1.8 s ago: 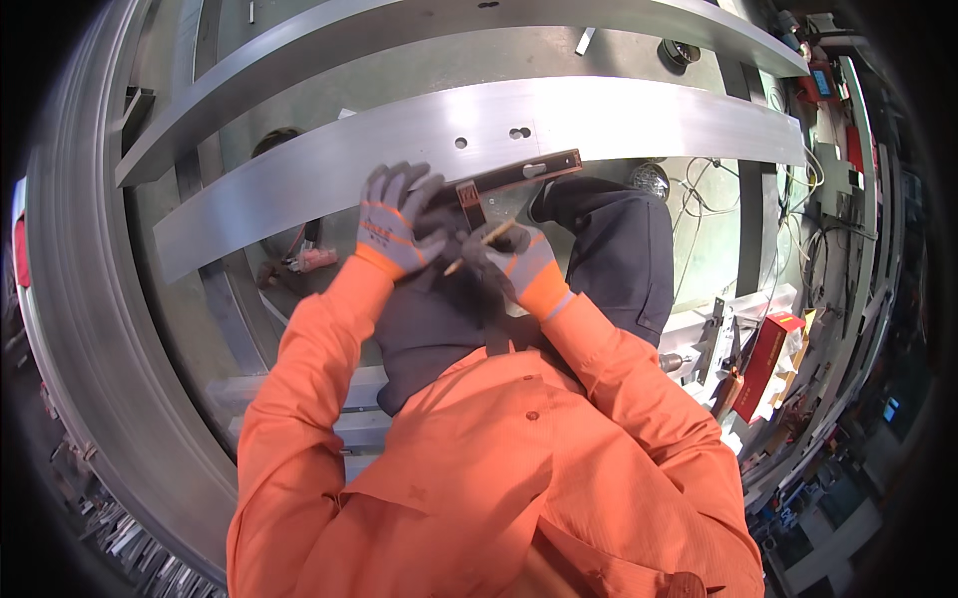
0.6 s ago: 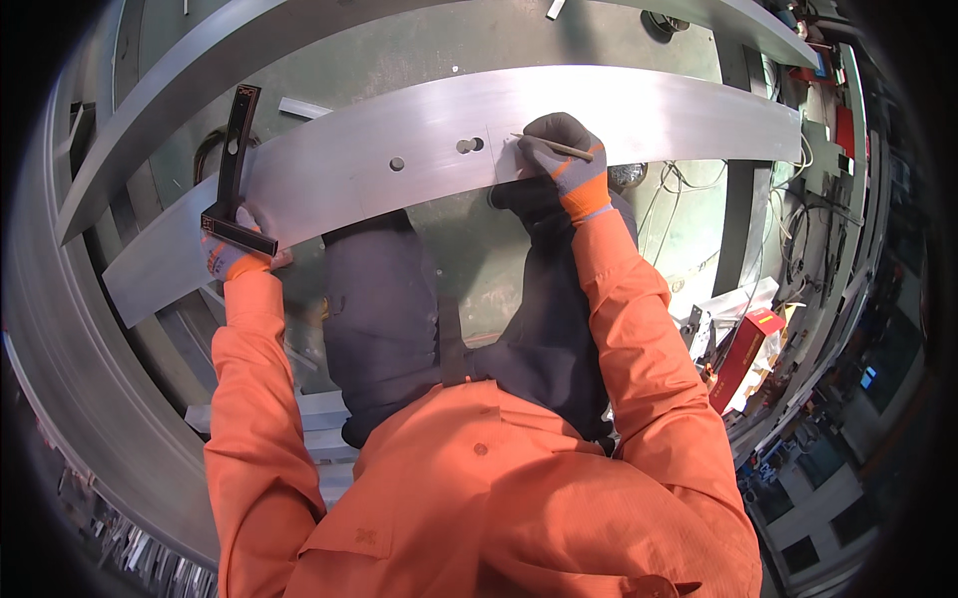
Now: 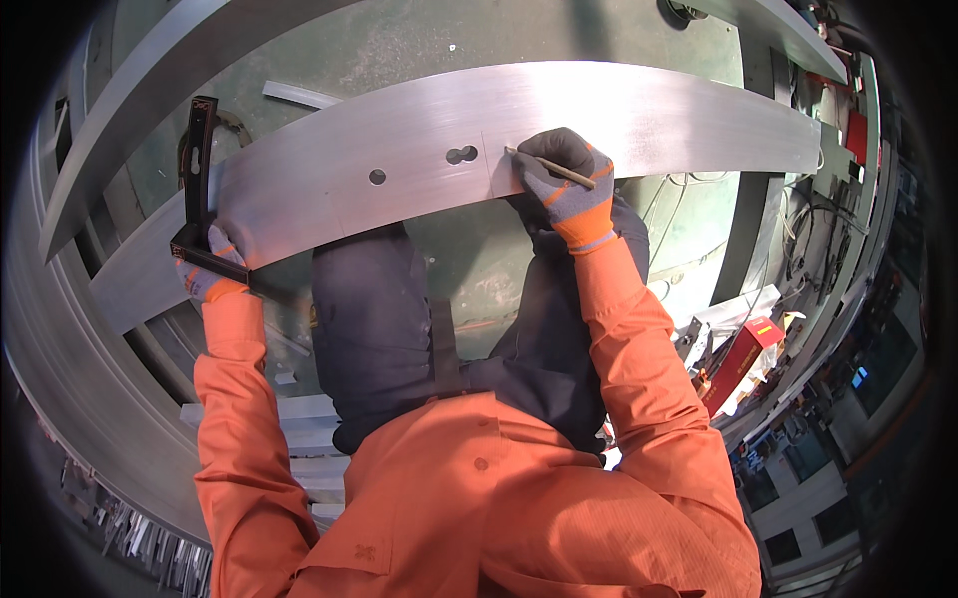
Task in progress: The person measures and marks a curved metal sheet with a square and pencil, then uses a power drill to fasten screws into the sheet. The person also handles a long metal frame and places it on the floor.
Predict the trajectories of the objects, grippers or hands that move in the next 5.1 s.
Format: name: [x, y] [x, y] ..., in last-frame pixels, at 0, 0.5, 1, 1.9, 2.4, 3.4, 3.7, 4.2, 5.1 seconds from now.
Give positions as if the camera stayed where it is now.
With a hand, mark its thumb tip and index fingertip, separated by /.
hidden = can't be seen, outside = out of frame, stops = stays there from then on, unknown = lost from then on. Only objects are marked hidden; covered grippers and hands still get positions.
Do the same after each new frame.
long aluminium beam with keyhole cutouts: [449, 144] [449, 144] [449, 144] [449, 144] [449, 144] [449, 144] [449, 144] [429, 141] [453, 52]
black and orange try square: [196, 202] [198, 202] [213, 195] [226, 185] [227, 185] [231, 183] [231, 180] [219, 164] [189, 120]
wooden pencil: [551, 166] [553, 166] [553, 169] [382, 194] [383, 194] [385, 193] [411, 188] [536, 192] hidden
left hand: [217, 223]/[212, 218] [219, 219]/[215, 214] [225, 214]/[217, 211] [235, 214]/[223, 211] [235, 213]/[225, 217] [234, 210]/[224, 214] [230, 209]/[220, 211] [226, 201]/[214, 200] [211, 162]/[175, 146]
right hand: [521, 155]/[528, 156] [522, 156]/[528, 156] [519, 165]/[523, 152] [355, 197]/[366, 194] [357, 195]/[366, 194] [355, 192]/[368, 191] [379, 185]/[389, 191] [558, 174]/[549, 171] [591, 79]/[588, 76]

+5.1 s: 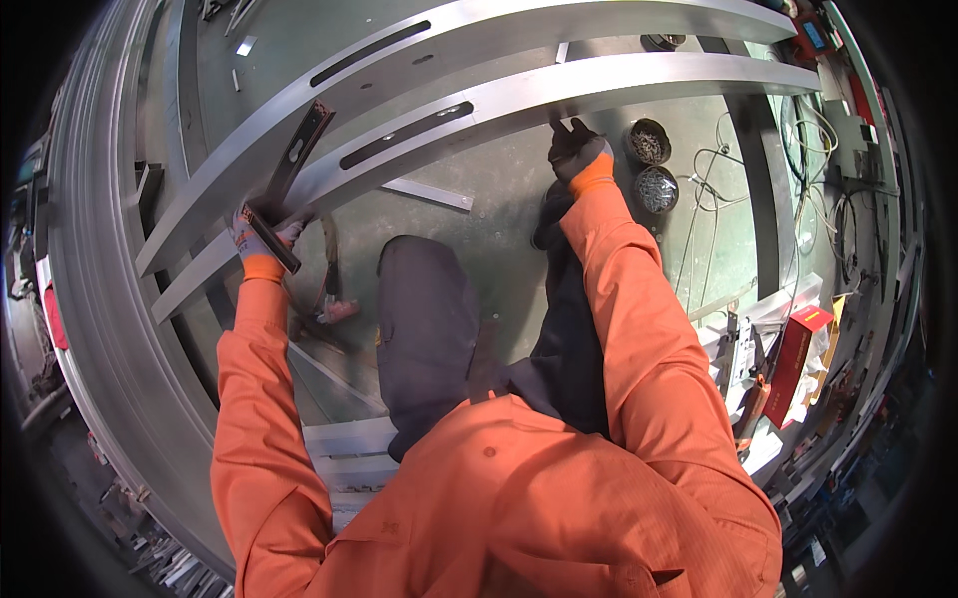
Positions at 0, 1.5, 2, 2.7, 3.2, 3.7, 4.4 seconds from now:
long aluminium beam with keyhole cutouts: [457, 120] [466, 175] [460, 175] [454, 191] stops
black and orange try square: [281, 182] [331, 178] [329, 171] [439, 182] [443, 179] [441, 184] [433, 184]
wooden pencil: hidden hidden hidden [511, 160] [527, 157] [536, 161] [539, 164]
left hand: [300, 213]/[270, 201] [326, 209]/[324, 198] [324, 195]/[314, 184] [395, 218]/[372, 180] [392, 214]/[381, 189] [384, 220]/[376, 193] [375, 220]/[371, 191]
right hand: [572, 118]/[568, 115] [590, 167]/[596, 189] [584, 170]/[606, 157] [507, 161]/[501, 143] [517, 163]/[510, 139] stops

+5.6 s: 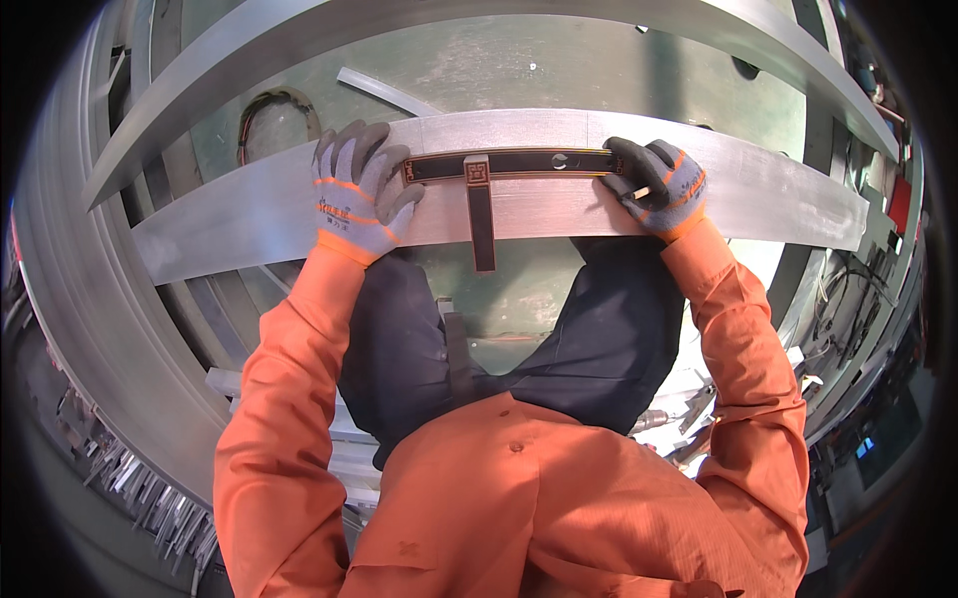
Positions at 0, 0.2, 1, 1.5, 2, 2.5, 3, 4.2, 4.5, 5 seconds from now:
wooden pencil: [639, 193] [641, 193] [634, 190] [634, 191] [636, 191] [637, 191] [645, 186] [646, 169] [638, 166] [646, 173]

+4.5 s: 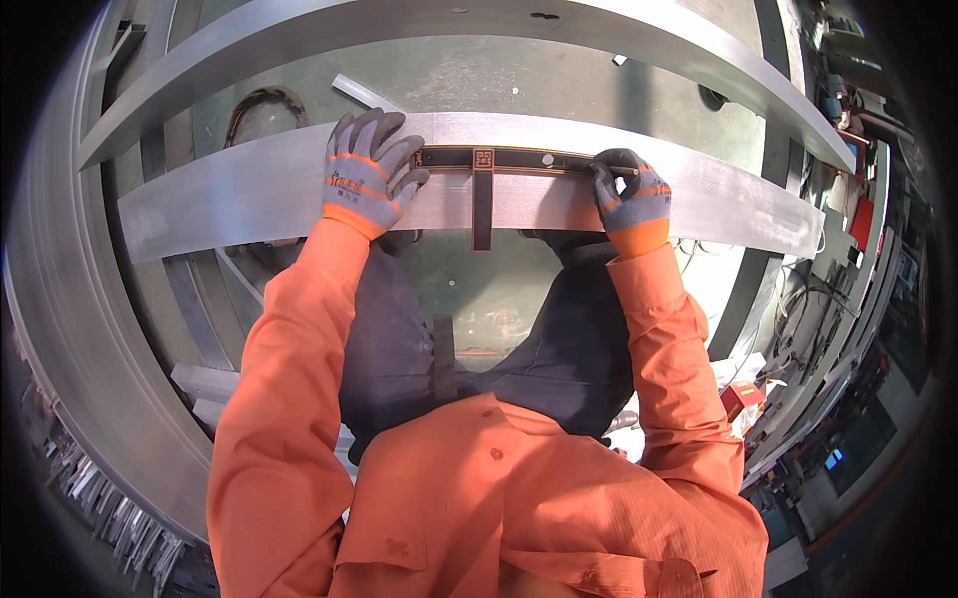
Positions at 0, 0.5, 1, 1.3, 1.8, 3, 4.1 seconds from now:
black and orange try square: [497, 158] [498, 159] [499, 159] [498, 157] [503, 158] [570, 167] [570, 165]
wooden pencil: [615, 170] [622, 177] [605, 172] [608, 170] [619, 171] [462, 160] hidden
right hand: [596, 172]/[599, 162] [600, 173]/[603, 168] [591, 175]/[592, 166] [594, 175]/[594, 162] [600, 171]/[602, 162] [448, 168]/[448, 160] [437, 160]/[455, 153]

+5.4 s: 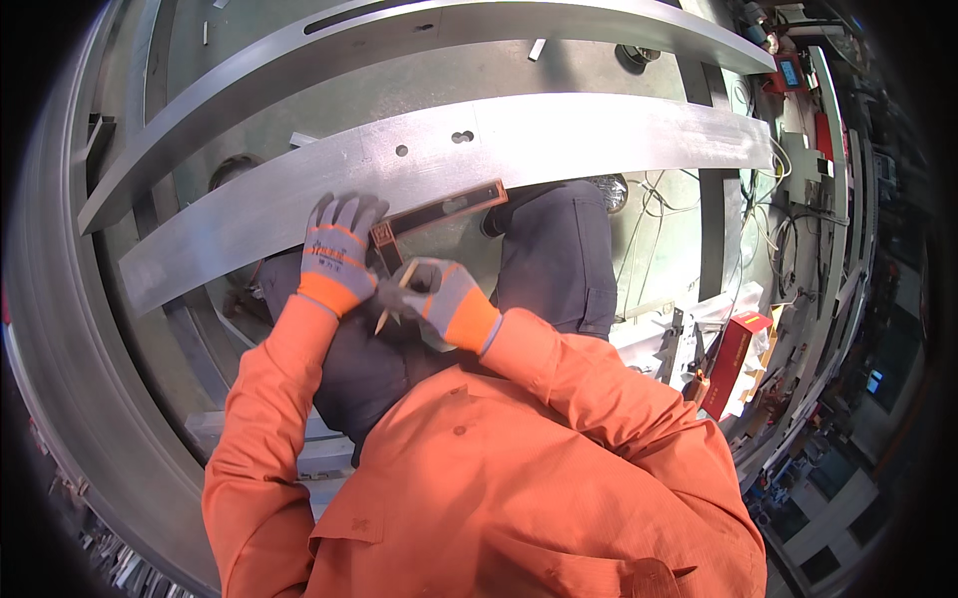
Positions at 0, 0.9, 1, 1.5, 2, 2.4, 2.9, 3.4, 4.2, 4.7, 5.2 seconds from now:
black and orange try square: [419, 218] [348, 291] [345, 294] [348, 293] [347, 293] [346, 293] [353, 292] [354, 297] [349, 294] [362, 278] [569, 334]
wooden pencil: [395, 296] [531, 134] [532, 131] [531, 141] [529, 141] [528, 140] [431, 153] [401, 163] [408, 155] [446, 252] [602, 312]
left hand: [377, 252]/[380, 212] [319, 310]/[309, 297] [317, 309]/[305, 301] [315, 306]/[306, 300] [314, 305]/[305, 301] [315, 311]/[307, 299] [323, 311]/[312, 296] [326, 314]/[315, 299] [326, 311]/[313, 297] [305, 290]/[300, 277] [517, 307]/[534, 283]
right hand: [387, 294]/[393, 297] [522, 132]/[514, 121] [520, 134]/[514, 118] [510, 137]/[511, 136] [508, 137]/[510, 137] [509, 137]/[511, 136] [410, 158]/[410, 152] [381, 166]/[386, 165] [388, 156]/[391, 155] [432, 273]/[437, 235] [569, 358]/[588, 316]

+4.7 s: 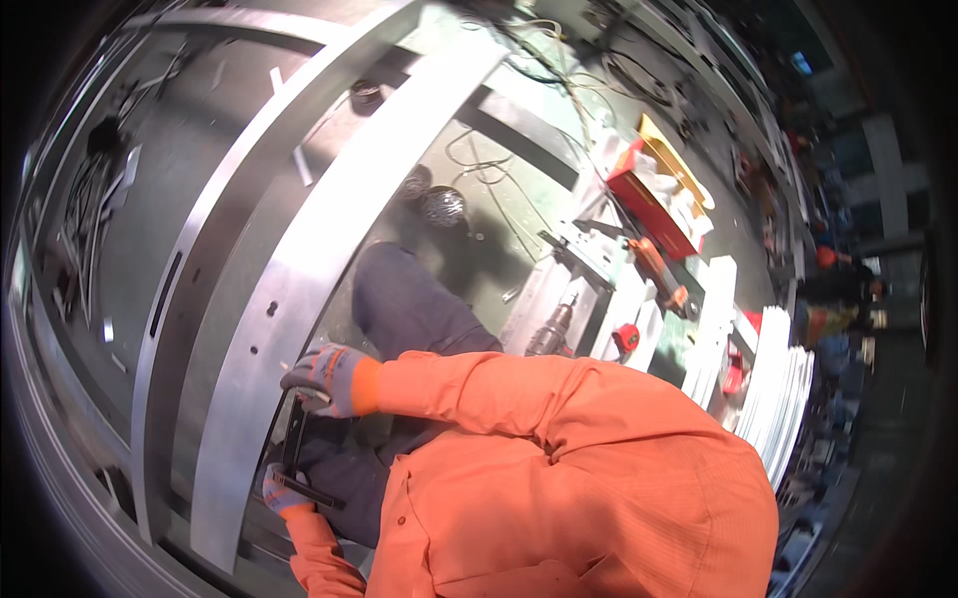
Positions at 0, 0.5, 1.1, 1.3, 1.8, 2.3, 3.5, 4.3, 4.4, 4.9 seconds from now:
black and orange try square: [293, 441] [417, 364] [693, 217] [678, 213] [684, 213] [679, 207] stops
wooden pencil: [305, 389] [444, 319] hidden hidden hidden [664, 240] hidden hidden hidden hidden
left hand: [297, 474]/[287, 468] [384, 377]/[381, 351] [349, 363]/[336, 340] [383, 334]/[370, 311] [397, 324]/[385, 304] [367, 353]/[353, 337] [317, 438]/[306, 424] stops
right hand: [307, 407]/[292, 385] [460, 372]/[441, 332] [662, 232]/[669, 235] [653, 224]/[659, 227] [662, 209]/[665, 220] [647, 240]/[661, 230] [602, 267]/[608, 258] [575, 277]/[580, 263] [579, 277]/[584, 263] [603, 287]/[604, 272]

